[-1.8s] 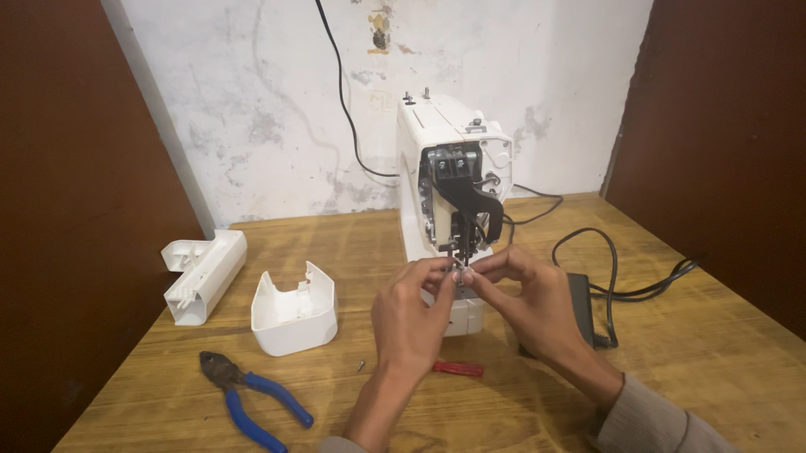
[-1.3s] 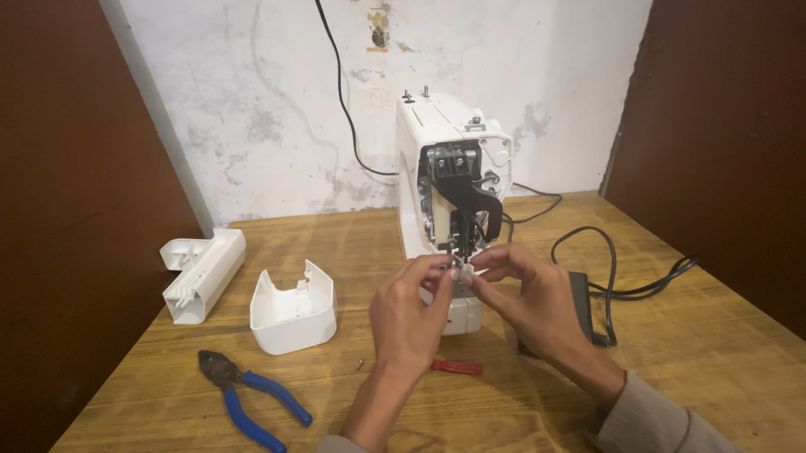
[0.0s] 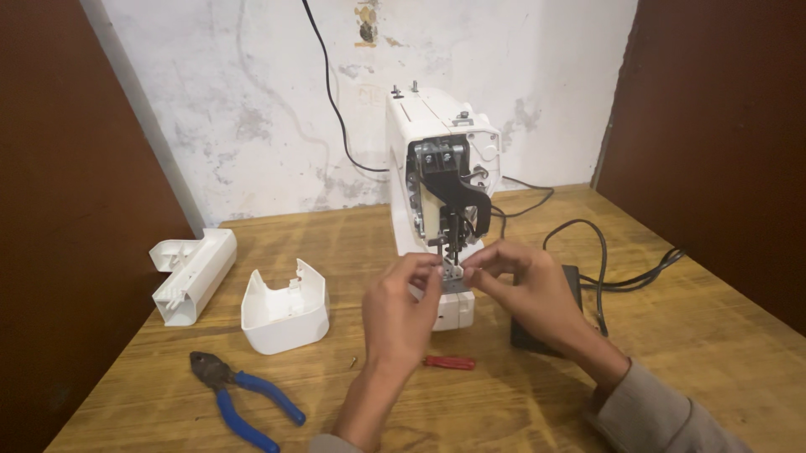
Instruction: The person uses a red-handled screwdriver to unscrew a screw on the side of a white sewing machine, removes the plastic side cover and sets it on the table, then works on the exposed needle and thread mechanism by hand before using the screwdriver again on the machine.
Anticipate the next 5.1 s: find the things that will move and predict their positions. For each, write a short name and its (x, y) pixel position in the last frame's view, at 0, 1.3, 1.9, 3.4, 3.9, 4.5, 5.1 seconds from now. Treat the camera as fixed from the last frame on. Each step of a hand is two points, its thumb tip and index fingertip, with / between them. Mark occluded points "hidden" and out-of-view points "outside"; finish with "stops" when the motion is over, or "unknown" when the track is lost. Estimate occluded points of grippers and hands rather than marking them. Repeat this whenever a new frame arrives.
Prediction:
white sewing machine: (443, 204) (415, 204) (413, 204) (419, 197) stops
left hand: (439, 270)/(438, 260) (386, 272)/(383, 260) (420, 286)/(394, 274) (404, 287)/(399, 265) (409, 286)/(398, 266) (414, 288)/(396, 265) (414, 279)/(394, 257)
right hand: (471, 274)/(467, 268) (433, 318)/(434, 295) (423, 326)/(420, 304) (413, 294)/(407, 267) (420, 294)/(417, 268) (418, 323)/(424, 308) (418, 324)/(425, 309)

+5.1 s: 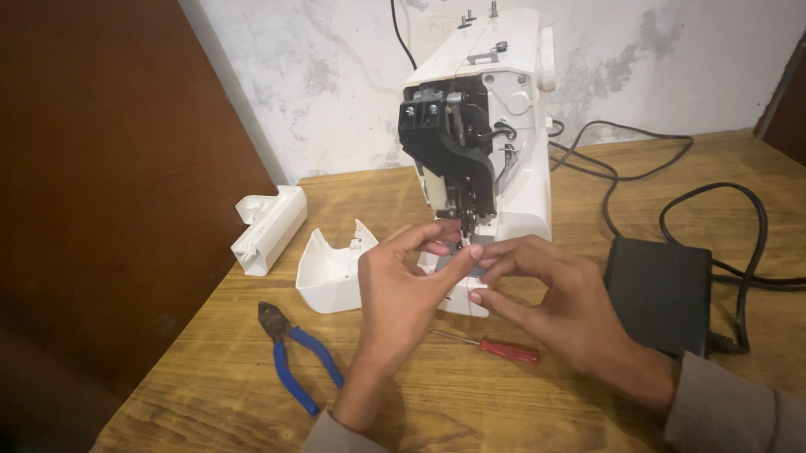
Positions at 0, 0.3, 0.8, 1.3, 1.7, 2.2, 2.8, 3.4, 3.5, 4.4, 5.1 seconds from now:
left hand: (476, 251)/(457, 223) (473, 247)/(449, 237) (474, 249)/(451, 235) (476, 248)/(455, 233) (485, 253)/(463, 238) (475, 241)/(478, 227) (485, 236)/(490, 223) (483, 228)/(487, 230) (483, 224)/(490, 232) (486, 232)/(482, 222) (467, 237)/(478, 220)
right hand: (480, 301)/(489, 285) (477, 300)/(487, 285) (479, 300)/(487, 281) (481, 299)/(490, 284) (490, 293)/(494, 277) (498, 246)/(506, 231) (510, 241)/(518, 226) (510, 245)/(515, 232) (510, 247)/(517, 234) (505, 258)/(515, 250) (516, 260)/(510, 237)

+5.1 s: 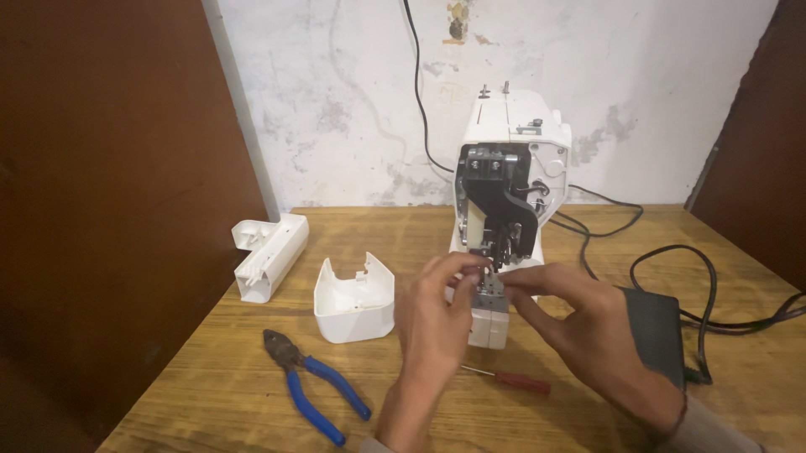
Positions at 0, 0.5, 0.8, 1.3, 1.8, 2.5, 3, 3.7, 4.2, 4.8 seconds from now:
left hand: (471, 277)/(481, 263) (458, 281)/(478, 271) (468, 281)/(476, 271) (463, 282)/(469, 276) (476, 276)/(476, 269) (477, 278)/(477, 272) (477, 275)/(480, 260) (476, 280)/(479, 270) (476, 276)/(479, 261) (458, 276)/(450, 272)
right hand: (514, 301)/(510, 279) (513, 308)/(505, 287) (497, 313)/(498, 289) (492, 309)/(496, 290) (498, 302)/(492, 282) (496, 304)/(488, 286) (501, 294)/(491, 279) (498, 303)/(492, 286) (501, 296)/(493, 279) (498, 309)/(512, 299)

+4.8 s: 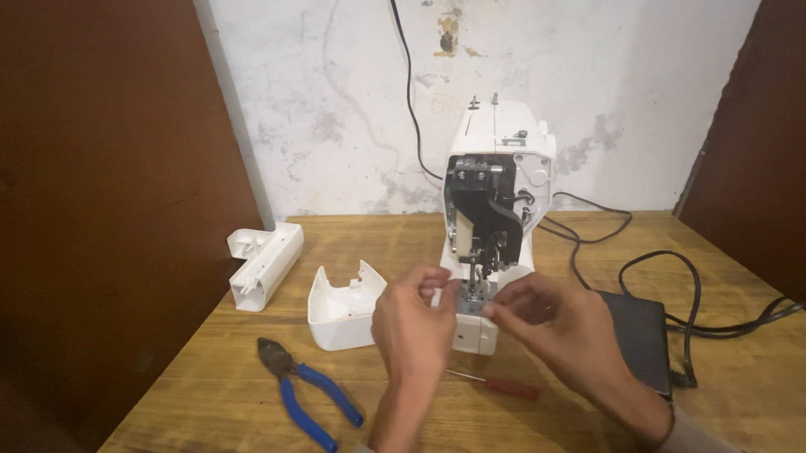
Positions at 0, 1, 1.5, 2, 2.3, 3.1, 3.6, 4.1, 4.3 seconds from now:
white sewing machine: (495, 220) (491, 223) (499, 224) (520, 226) (525, 227) (524, 230) (521, 227) (528, 223) (528, 223)
left hand: (451, 283)/(443, 279) (442, 293)/(438, 314) (453, 294)/(448, 315) (503, 326)/(481, 317) (511, 338)/(491, 316) (516, 341)/(483, 298) (512, 337)/(489, 304) (498, 268)/(492, 263) (505, 247)/(506, 252)
right hand: (490, 315)/(504, 304) (475, 346)/(485, 304) (484, 343)/(496, 304) (519, 349)/(527, 290) (535, 350)/(542, 295) (544, 342)/(543, 301) (543, 330)/(540, 289) (581, 255)/(581, 222) (614, 231)/(602, 219)

